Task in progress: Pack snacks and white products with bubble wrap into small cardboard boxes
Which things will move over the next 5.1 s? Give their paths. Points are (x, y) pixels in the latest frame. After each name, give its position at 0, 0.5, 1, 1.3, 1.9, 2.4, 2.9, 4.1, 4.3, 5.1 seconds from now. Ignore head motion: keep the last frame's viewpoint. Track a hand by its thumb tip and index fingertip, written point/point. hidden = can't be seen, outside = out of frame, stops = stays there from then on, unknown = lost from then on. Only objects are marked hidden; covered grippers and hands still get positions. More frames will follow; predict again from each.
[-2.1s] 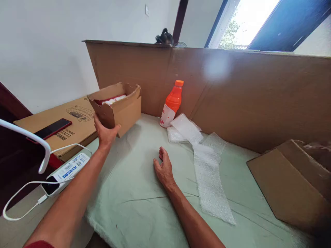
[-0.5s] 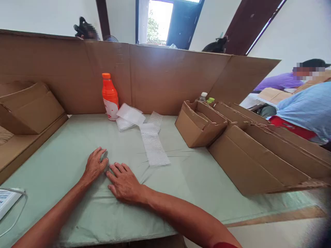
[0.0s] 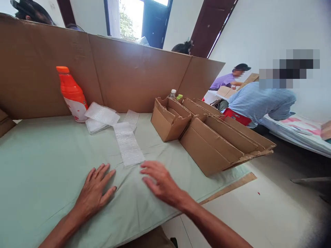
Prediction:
small cardboard box with red snack packets: (170, 120) (170, 120) (170, 120) (169, 119) (133, 143) (132, 154) (121, 139) stops
bubble wrap strip: (128, 143) (125, 143) (116, 186) (109, 192) (104, 198) (106, 203) (108, 203) (111, 205) (110, 206) (111, 210)
left hand: (111, 186)/(114, 173) (111, 194)/(115, 176) (107, 209)/(119, 192) (95, 218)/(105, 206) (93, 221)/(100, 216) (94, 226)/(100, 216) (94, 228)/(100, 229) (97, 241)/(98, 218) outside/(102, 225) (101, 215)/(104, 203)
right hand: (144, 179)/(138, 176) (137, 160)/(130, 159) (152, 140)/(151, 134) (165, 118)/(166, 117) (129, 154)/(127, 160) (162, 170)/(168, 149) (138, 154)/(141, 150) outside/(111, 246) (121, 229)/(111, 228) (122, 225)/(114, 215)

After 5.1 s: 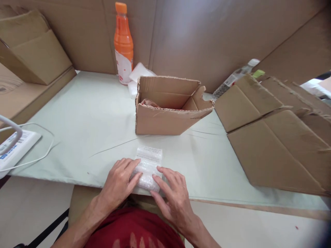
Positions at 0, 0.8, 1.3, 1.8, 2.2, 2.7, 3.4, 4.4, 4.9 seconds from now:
small cardboard box with red snack packets: (170, 108) (170, 108) (170, 108) (170, 108) (170, 108) (170, 108) (152, 125) (62, 71) (15, 75)
bubble wrap strip: (147, 170) (144, 176) (158, 152) (183, 59) (166, 103) (171, 102) (171, 102) (171, 102) hidden
left hand: (139, 171)/(142, 162) (143, 176)/(134, 153) (147, 159)/(141, 137) (150, 150)/(155, 147) (149, 151)/(156, 148) (135, 141)/(138, 133) (127, 149)/(119, 134) (61, 107)/(15, 84) unknown
right hand: (155, 187)/(151, 176) (149, 185)/(149, 170) (172, 161)/(171, 141) (194, 60)/(203, 59) (177, 101)/(176, 104) (250, 97)/(244, 95) (174, 141)/(173, 138) (109, 103)/(119, 85) (111, 119)/(110, 111)

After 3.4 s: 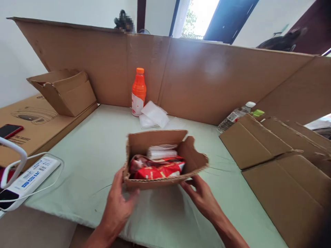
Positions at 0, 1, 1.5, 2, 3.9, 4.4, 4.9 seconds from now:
small cardboard box with red and white contents: (67, 93) (67, 93) (67, 93) (67, 93) (78, 92) (78, 90) (89, 95)
small cardboard box with red snack packets: (161, 162) (97, 115) (60, 114) (30, 114) (74, 114) stops
left hand: (136, 186)/(129, 168) (86, 141)/(57, 122) unknown
right hand: (183, 181)/(181, 176) (124, 138)/(133, 123) (122, 150)/(122, 141) (122, 152)/(119, 145) unknown

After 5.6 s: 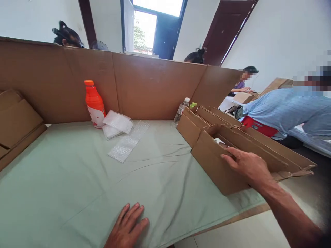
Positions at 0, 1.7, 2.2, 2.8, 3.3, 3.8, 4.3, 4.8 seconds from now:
small cardboard box with white product: hidden (163, 143) (165, 143) (163, 142) (138, 137) stops
bubble wrap strip: (128, 143) (128, 143) (124, 149) (116, 178) (116, 178) (97, 168) (102, 193) (103, 190)
left hand: (142, 238)/(147, 216) (137, 161)/(136, 146) (112, 170)/(116, 172) (141, 159)/(136, 144) (121, 155)/(116, 144) (84, 215)/(92, 204) (93, 228)/(92, 200) (91, 215)/(87, 194)

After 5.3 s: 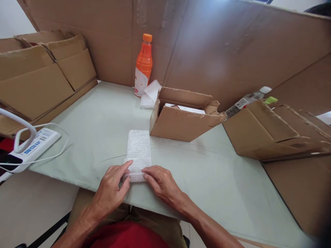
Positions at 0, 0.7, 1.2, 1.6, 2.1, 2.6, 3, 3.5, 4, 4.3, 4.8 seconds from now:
bubble wrap strip: (139, 157) (140, 167) (139, 173) (143, 164) (140, 173) (167, 163) (186, 163) (170, 96) (162, 97) (157, 105) (161, 107)
left hand: (126, 176)/(132, 162) (127, 176)/(133, 163) (128, 179)/(133, 165) (128, 169)/(121, 153) (138, 171)/(128, 152) (150, 143)/(148, 129) (163, 121)/(173, 111) (163, 126)/(169, 124) (163, 127)/(167, 125) (162, 127)/(167, 125) (157, 127)/(156, 111)
right hand: (146, 174)/(141, 171) (149, 181)/(143, 173) (146, 184)/(141, 175) (148, 174)/(143, 166) (150, 184)/(150, 164) (177, 164)/(172, 166) (200, 165)/(194, 164) (181, 94)/(178, 99) (164, 95)/(165, 93) (162, 103)/(162, 108) (164, 103)/(163, 106)

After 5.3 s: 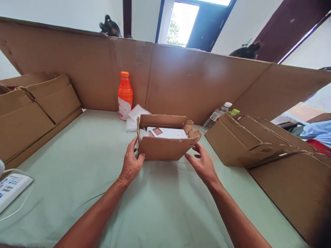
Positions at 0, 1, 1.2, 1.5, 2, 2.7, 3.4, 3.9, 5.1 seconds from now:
small cardboard box with white product: (165, 139) (141, 146) (140, 149) (97, 139) (80, 113) (78, 104) (78, 104) (82, 103) (85, 109)
small cardboard box with red item: (235, 141) (235, 141) (235, 141) (235, 141) (235, 141) (235, 141) (235, 141) (235, 141) (248, 144)
left hand: (142, 153)/(138, 137) (111, 174)/(103, 160) (111, 177)/(105, 163) (78, 167)/(71, 159) (80, 132)/(69, 124) (88, 129)/(92, 127) (98, 137)/(99, 135) (108, 110)/(105, 106) outside/(188, 230)
right hand: (188, 151)/(192, 142) (153, 160)/(156, 155) (154, 161)/(157, 156) (121, 143)/(123, 137) (90, 137)/(93, 124) (89, 128)/(91, 122) (145, 171)/(142, 160) (155, 176)/(150, 164) (233, 134)/(232, 137)

